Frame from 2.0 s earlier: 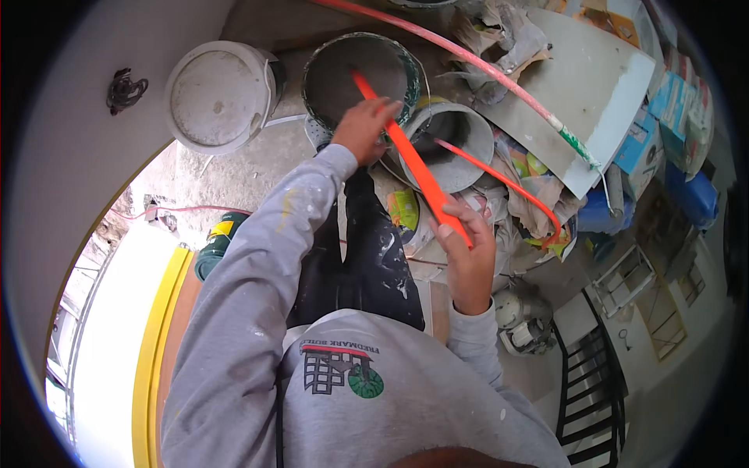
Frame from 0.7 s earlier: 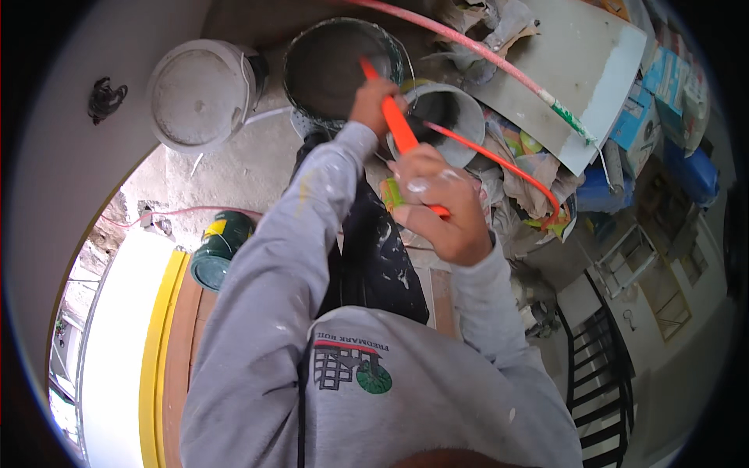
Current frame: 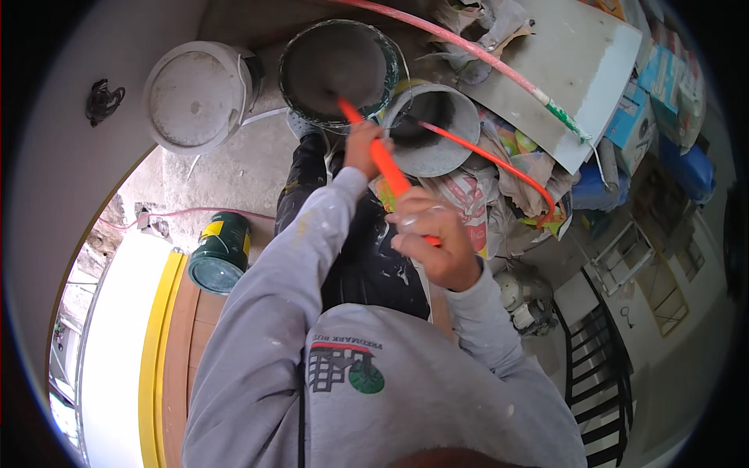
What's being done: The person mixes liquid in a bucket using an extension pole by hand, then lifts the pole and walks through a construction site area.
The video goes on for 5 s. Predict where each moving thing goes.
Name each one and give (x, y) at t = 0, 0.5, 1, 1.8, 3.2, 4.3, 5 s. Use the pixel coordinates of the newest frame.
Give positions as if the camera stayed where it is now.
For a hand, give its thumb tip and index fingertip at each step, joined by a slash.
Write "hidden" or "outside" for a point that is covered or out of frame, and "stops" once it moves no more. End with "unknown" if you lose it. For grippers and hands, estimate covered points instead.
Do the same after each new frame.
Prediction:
orange plastic pole: (383, 158) (403, 145) (408, 127) (373, 172) (354, 173) (404, 138) (373, 29)
left hand: (388, 142)/(381, 141) (404, 127)/(397, 126) (411, 107)/(405, 105) (383, 145)/(380, 144) (363, 143)/(356, 143) (350, 152)/(337, 122) (333, 189)/(321, 186)
right hand: (403, 245)/(419, 239) (416, 224)/(440, 226) (423, 216)/(444, 210) (377, 262)/(400, 259) (369, 273)/(384, 262) (461, 211)/(462, 192) outside

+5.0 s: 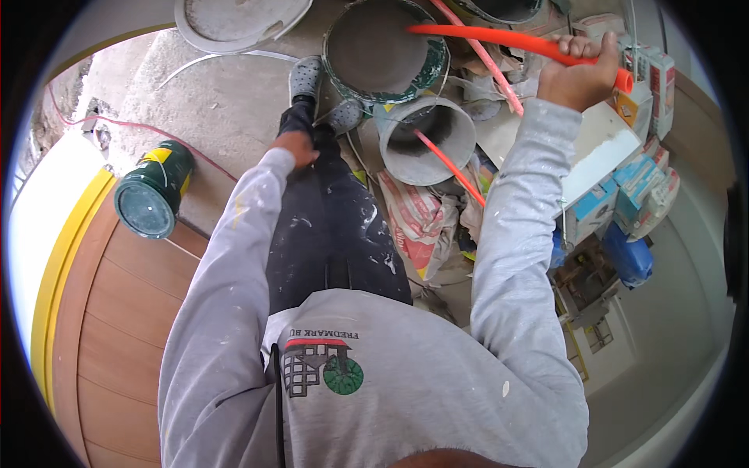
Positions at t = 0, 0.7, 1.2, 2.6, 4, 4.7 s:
orange plastic pole: (506, 37) (479, 143) (448, 134) (444, 118) (413, 115) (447, 132)
left hand: (319, 155)/(304, 148) (461, 112)/(443, 102) (436, 111)/(419, 101) (435, 88)/(423, 76) (405, 87)/(391, 81) (435, 102)/(421, 96)
right hand: (611, 41)/(594, 58) (539, 265)/(523, 254) (479, 227)/(496, 215) (469, 215)/(480, 217) (447, 204)/(460, 216) (468, 213)/(487, 222)

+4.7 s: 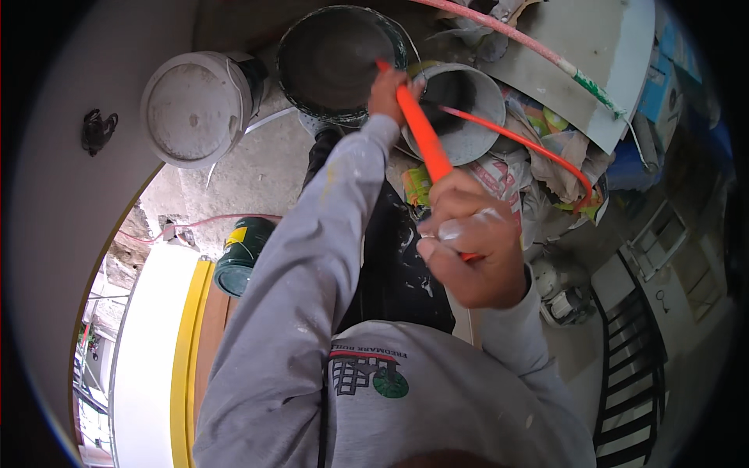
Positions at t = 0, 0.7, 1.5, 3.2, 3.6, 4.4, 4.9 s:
orange plastic pole: (419, 126) (385, 150) (345, 173) hidden (364, 382) (411, 102) (411, 144)
left hand: (416, 86)/(400, 88) (385, 103)/(372, 107) (307, 260)/(303, 259) (298, 305)/(303, 301) (283, 328)/(286, 320) (304, 322)/(314, 318) (276, 302)/(278, 296)
right hand: (430, 243)/(457, 245) (421, 250)/(445, 252) (372, 126)/(377, 137) unknown

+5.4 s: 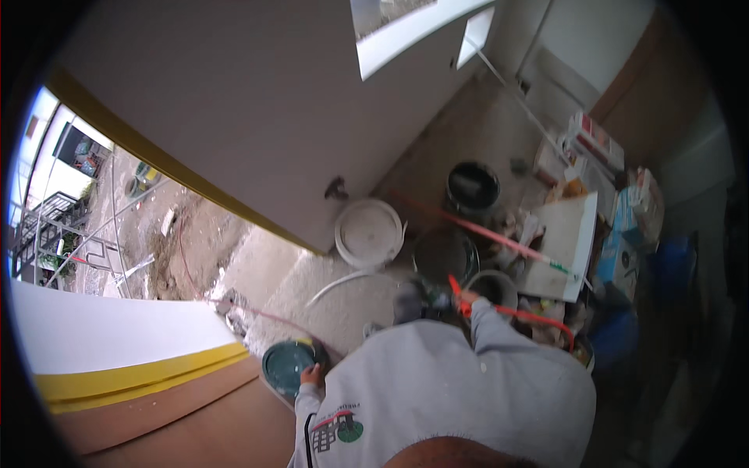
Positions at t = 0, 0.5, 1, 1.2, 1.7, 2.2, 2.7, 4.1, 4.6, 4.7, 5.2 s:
orange plastic pole: (458, 292) (459, 286) (462, 276) (470, 261) (457, 264) (454, 263) (448, 278) (455, 266) (453, 263) (458, 275) (426, 272)
left hand: (321, 362)/(319, 366) (324, 356)/(326, 361) (337, 340)/(338, 345) (344, 360)/(346, 365) (359, 345)/(357, 346) (365, 326)/(362, 335) (364, 334)/(364, 334) (370, 328)/(367, 333) (373, 325)/(366, 330) (378, 310)/(372, 312) (426, 279)/(427, 286)
right hand: (456, 295)/(457, 296) (466, 293)/(465, 298) (474, 283)/(474, 289) (472, 271)/(472, 277) (464, 275)/(469, 283) (460, 273)/(465, 278) (460, 287)/(464, 286) (466, 277)/(473, 281) (458, 273)/(464, 272) (467, 282)/(474, 285) (420, 272)/(418, 278)

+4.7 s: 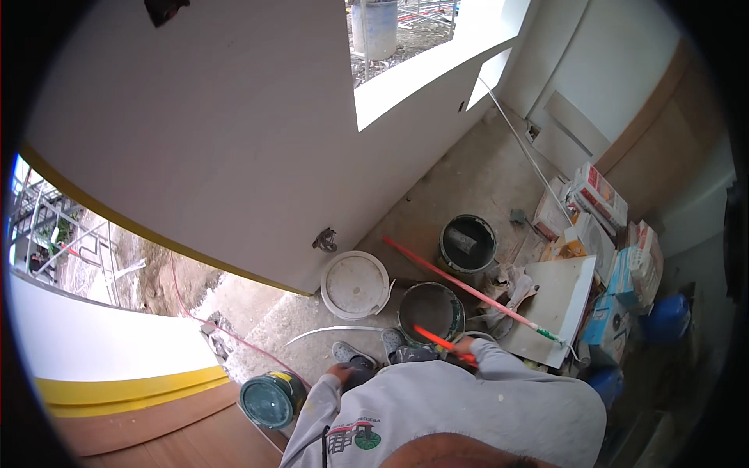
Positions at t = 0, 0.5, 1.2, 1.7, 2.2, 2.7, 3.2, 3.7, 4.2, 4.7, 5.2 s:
orange plastic pole: (440, 342) (407, 337) (435, 330) (438, 330) (424, 330) (419, 338) (431, 347) (443, 335) (425, 332) (430, 348) (442, 340)
left hand: (356, 369)/(351, 369) (406, 347)/(406, 353) (441, 342)/(440, 346) (443, 344)/(440, 347) (436, 348)/(433, 352) (434, 361)/(434, 365) (449, 360)/(451, 366) (450, 348)/(454, 355) (436, 353)/(443, 360) (447, 359)/(453, 368) (446, 355)/(457, 360)
right hand: (449, 349)/(455, 352) (402, 336)/(400, 342) (431, 334)/(429, 339) (429, 329)/(430, 337) (424, 333)/(424, 340) (419, 347)/(417, 351) (432, 350)/(429, 355) (439, 341)/(437, 346) (428, 340)/(426, 346) (435, 354)/(433, 358) (438, 345)/(439, 350)

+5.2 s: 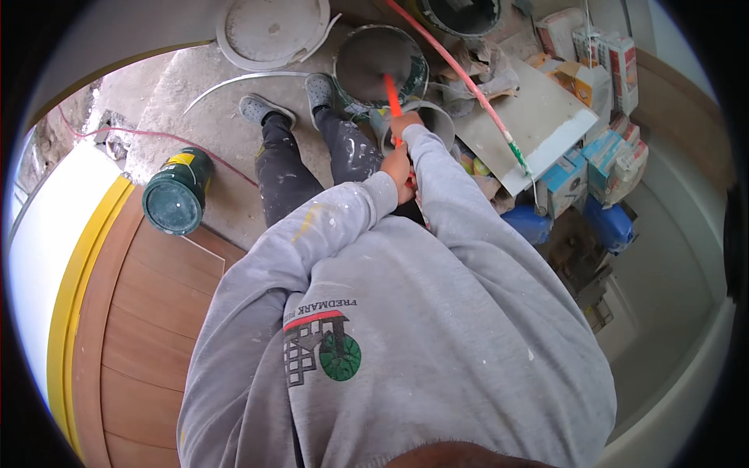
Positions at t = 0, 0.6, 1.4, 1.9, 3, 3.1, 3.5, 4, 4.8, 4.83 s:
orange plastic pole: (397, 115) (381, 125) (393, 125) (400, 112) (458, 131) (458, 130) (455, 131) (446, 134) (447, 144) (447, 145)
left hand: (402, 144)/(416, 155) (400, 153)/(417, 163) (412, 152)/(430, 164) (404, 143)/(424, 152) (299, 149)/(277, 142) stops
right hand: (389, 119)/(387, 124) (381, 127)/(382, 132) (394, 134)/(402, 136) (394, 119)/(396, 125) (497, 159)/(492, 166) (501, 157)/(496, 164) (488, 156)/(485, 160) (458, 140)/(456, 146) (462, 150)/(461, 157) (462, 150)/(462, 157)

